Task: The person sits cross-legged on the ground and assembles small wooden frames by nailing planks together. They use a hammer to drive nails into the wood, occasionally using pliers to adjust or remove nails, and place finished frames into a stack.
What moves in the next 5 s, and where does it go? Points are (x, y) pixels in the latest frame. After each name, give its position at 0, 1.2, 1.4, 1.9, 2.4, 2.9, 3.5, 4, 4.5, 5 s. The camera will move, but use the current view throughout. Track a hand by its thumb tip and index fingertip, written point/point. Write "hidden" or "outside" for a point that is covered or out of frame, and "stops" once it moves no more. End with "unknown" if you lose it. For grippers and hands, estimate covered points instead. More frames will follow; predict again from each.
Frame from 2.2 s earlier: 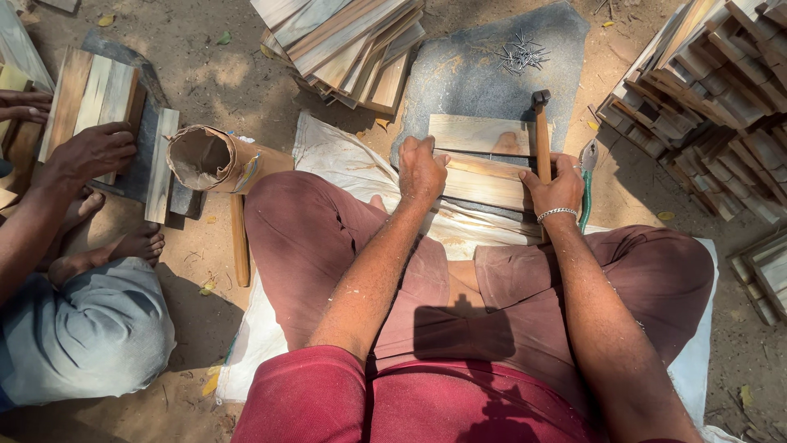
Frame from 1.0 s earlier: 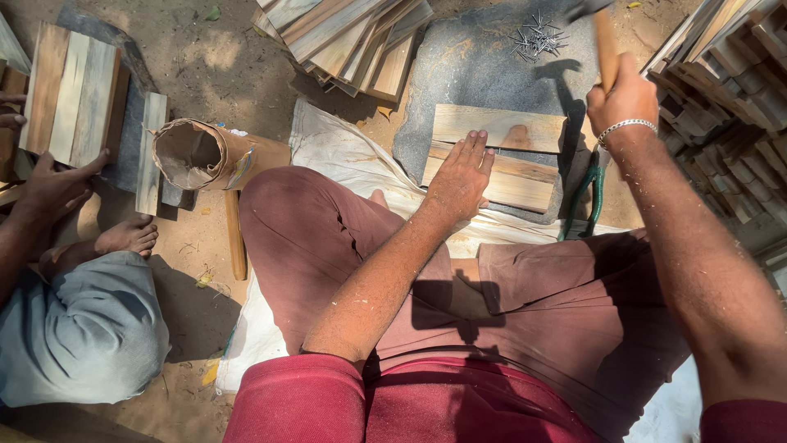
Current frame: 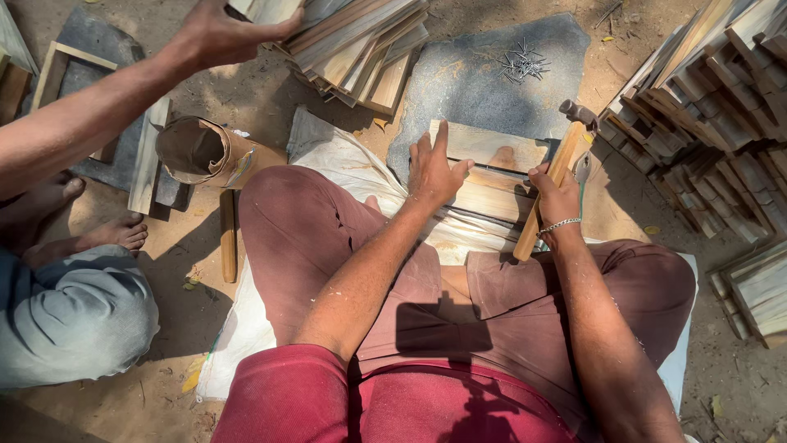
claw hammer with wooden handle: (557, 170) (652, 150) (604, 158) (551, 181) (538, 179) (515, 194) (549, 207) (590, 118) (503, 260) (489, 265)
wooden panel of joined planks: (487, 178) (502, 160) (502, 159) (491, 158) (469, 154) (469, 156) (494, 135) (485, 135) (501, 137) outside
left hand: (474, 163)/(443, 116) (439, 147)/(450, 143) (439, 148)/(451, 143) (434, 149)/(445, 145) (441, 186)/(447, 151) (439, 179)/(405, 138) (482, 126)/(480, 108) (474, 127)/(474, 113) (469, 123)/(463, 110) (484, 178)/(486, 160)
right hand: (535, 170)/(538, 170) (612, 195)/(638, 174) (566, 187)/(587, 178) (530, 215)/(554, 216) (522, 211)/(553, 170) (510, 200)/(540, 164) (535, 239)/(575, 194) (561, 177)/(615, 108) (507, 250)/(541, 214) outside

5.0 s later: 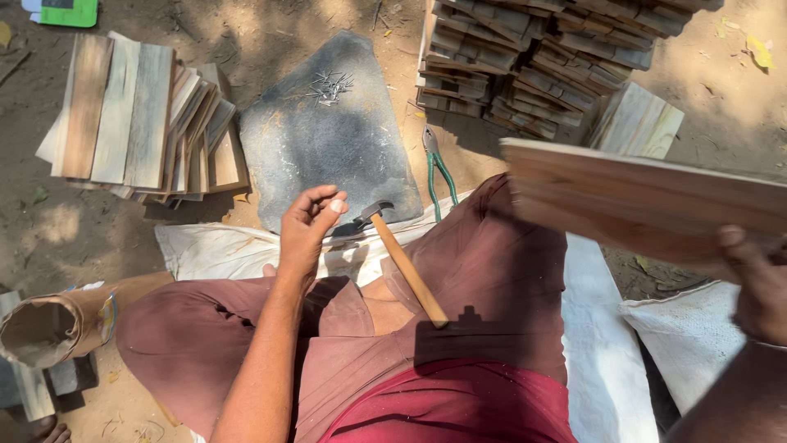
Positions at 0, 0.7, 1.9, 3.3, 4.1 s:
wooden panel of joined planks: (646, 203) (596, 168) stops
reddish-brown striped plank: (85, 106) (85, 106) (47, 143) (124, 117) (309, 158)
pale wooden plank: (150, 117) (150, 117) (121, 153) (336, 207) (338, 207)
pale wooden plank: (116, 111) (116, 111) (90, 147) (333, 186) (333, 186)
left hand: (336, 205)/(333, 189) (305, 204)/(288, 188) (171, 176)/(89, 185) (290, 190)/(255, 155) (291, 184)/(298, 165)
right hand: (711, 226)/(715, 222) (586, 177)/(582, 173) (138, 94)/(105, 58) (373, 217)/(386, 175) (380, 192)/(386, 166)

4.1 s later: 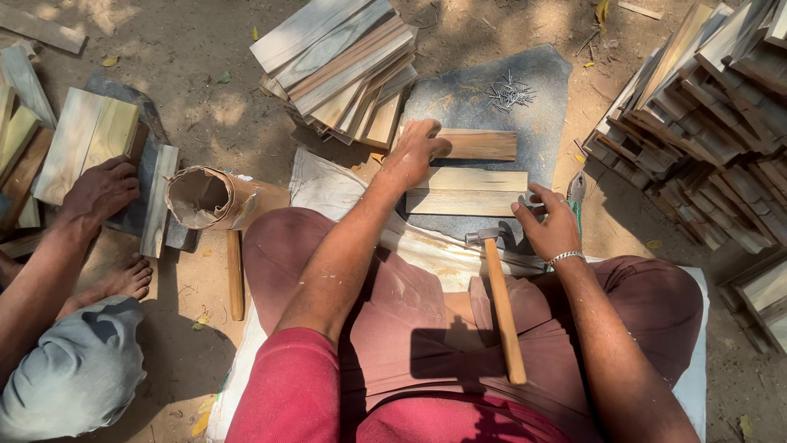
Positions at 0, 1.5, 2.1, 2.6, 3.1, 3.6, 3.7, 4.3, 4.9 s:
claw hammer with wooden handle: (502, 304) (502, 304) (502, 304) (497, 296) (556, 258) (530, 237) (529, 236) (535, 227) (521, 220)
pale wooden plank: (466, 202) (472, 190) (479, 186) (494, 179) (494, 179) (483, 186) stops
pale wooden plank: (469, 180) (471, 166) (480, 164) stops
left hand: (433, 160)/(449, 146) (436, 198)/(405, 149) (441, 200)/(422, 172) (487, 94)/(481, 97) (481, 108)/(484, 96) (479, 177)/(480, 177) stops
right hand: (515, 207)/(532, 184) (510, 204)/(543, 163) (519, 198)/(534, 176) (485, 275)/(512, 224) (541, 257)/(551, 233) (519, 250)/(538, 221) (518, 248)/(540, 216) (523, 238)/(542, 214) (516, 236)/(531, 242)

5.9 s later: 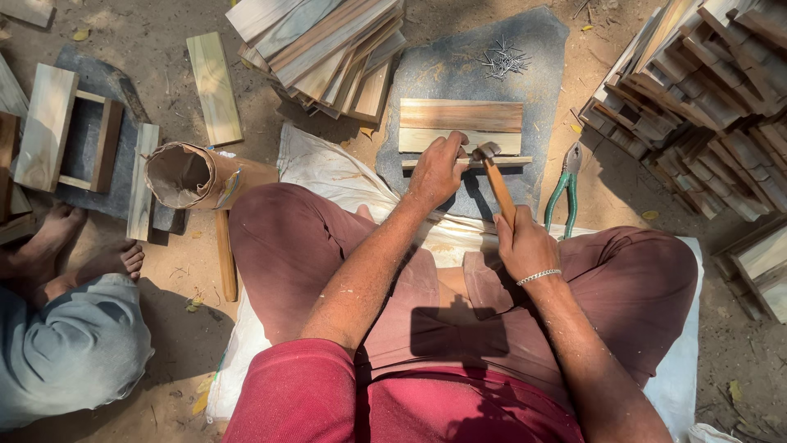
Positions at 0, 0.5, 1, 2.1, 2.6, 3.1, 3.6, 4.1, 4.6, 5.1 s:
claw hammer with wooden handle: (502, 197) (497, 194) (491, 190) (522, 166) (522, 164) (587, 96) (526, 137) (564, 186) (594, 180) (534, 185)
pale wooden plank: (470, 162) (468, 159) (462, 183) (464, 193) (463, 190) (465, 189) (466, 189) (476, 155) (487, 149) (478, 147)
pale wooden plank: (470, 141) (470, 141) (470, 141) (461, 164) (459, 160) (462, 158) (463, 161) (477, 162) (485, 158) (478, 155)
left hand: (466, 167)/(465, 143) (463, 168)/(462, 147) (458, 185)/(453, 159) (428, 180)/(409, 158) (427, 179)/(407, 157) (455, 197)/(455, 170) (452, 199)/(456, 175) (428, 167)/(431, 156) stops
right hand: (503, 222)/(519, 226) (497, 221)/(515, 226) (490, 212)/(505, 210) (503, 188)/(525, 177) (502, 187)/(524, 177) (561, 111)/(572, 118) (543, 152)/(546, 142) (542, 215)/(560, 185) (546, 219)/(590, 181) (528, 213)/(566, 176)

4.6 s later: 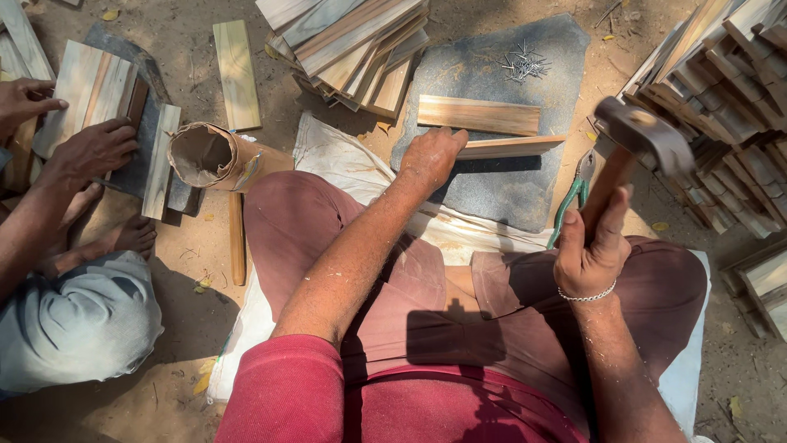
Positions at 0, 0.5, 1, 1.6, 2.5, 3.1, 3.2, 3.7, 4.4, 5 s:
claw hammer with wooden handle: (611, 178) (550, 181) (529, 194) (578, 187) (582, 195) (539, 197) stops
pale wooden plank: (504, 143) (495, 140) (477, 139) (503, 152) (501, 163) stops
pale wooden plank: (502, 151) (495, 148) (480, 163) (502, 156) (499, 176) stops
left hand: (443, 155)/(452, 144) (440, 155)/(452, 143) (442, 173)/(440, 142) (446, 168)/(453, 162) (448, 171)/(454, 158) (475, 171)/(462, 161) (478, 127)/(466, 124) (507, 58)/(508, 58) (491, 145)/(490, 144) (489, 158)/(488, 160)
right hand: (561, 213)/(609, 177) (542, 207)/(584, 171) (518, 222)/(539, 179) (545, 227)/(586, 188) (556, 226)/(602, 190) (529, 222)/(553, 179) (528, 225)/(553, 181) (525, 222)/(551, 181) (528, 225)/(553, 182) (526, 228)/(551, 184)

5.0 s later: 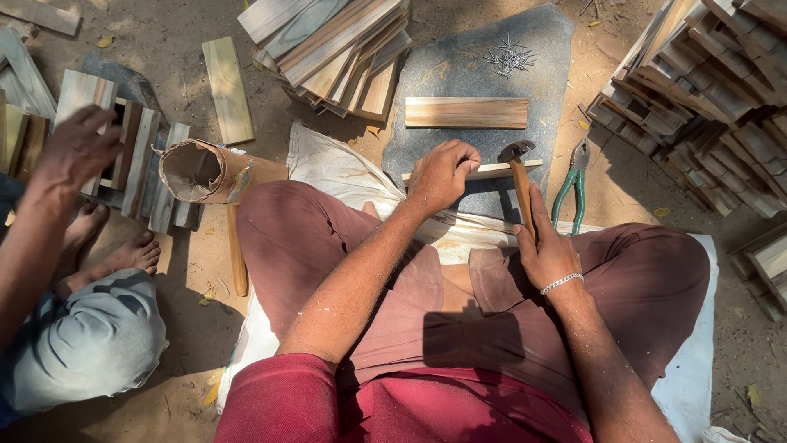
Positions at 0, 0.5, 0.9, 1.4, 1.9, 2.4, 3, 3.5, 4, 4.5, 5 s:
claw hammer with wooden handle: (524, 199) (511, 202) (523, 199) (523, 207) (523, 203) (525, 187) (505, 165) (507, 170) (537, 151) (528, 145) (529, 145)
pale wooden plank: (484, 167) (478, 170) (481, 170) (477, 169) (473, 169) (471, 165) (467, 182) (471, 190) stops
pale wooden plank: (484, 175) (478, 176) (482, 177) (478, 174) (474, 175) (475, 172) (468, 159) (470, 167) stops
left hand: (473, 163)/(472, 165) (473, 169)/(469, 167) (472, 167)/(471, 166) (471, 171)/(467, 172) (467, 172)/(467, 148) (468, 170)/(465, 147) (461, 182)/(458, 165) (463, 171)/(460, 157) (426, 166)/(414, 140) stops
right hand: (516, 230)/(537, 185) (517, 240)/(532, 195) (521, 237)/(541, 191) (514, 238)/(535, 195) (529, 234)/(544, 192) (514, 223)/(533, 181) (500, 192)/(515, 149) (498, 194)/(516, 160) (513, 174)/(530, 167) (508, 172)/(527, 159) (509, 172)/(528, 158)

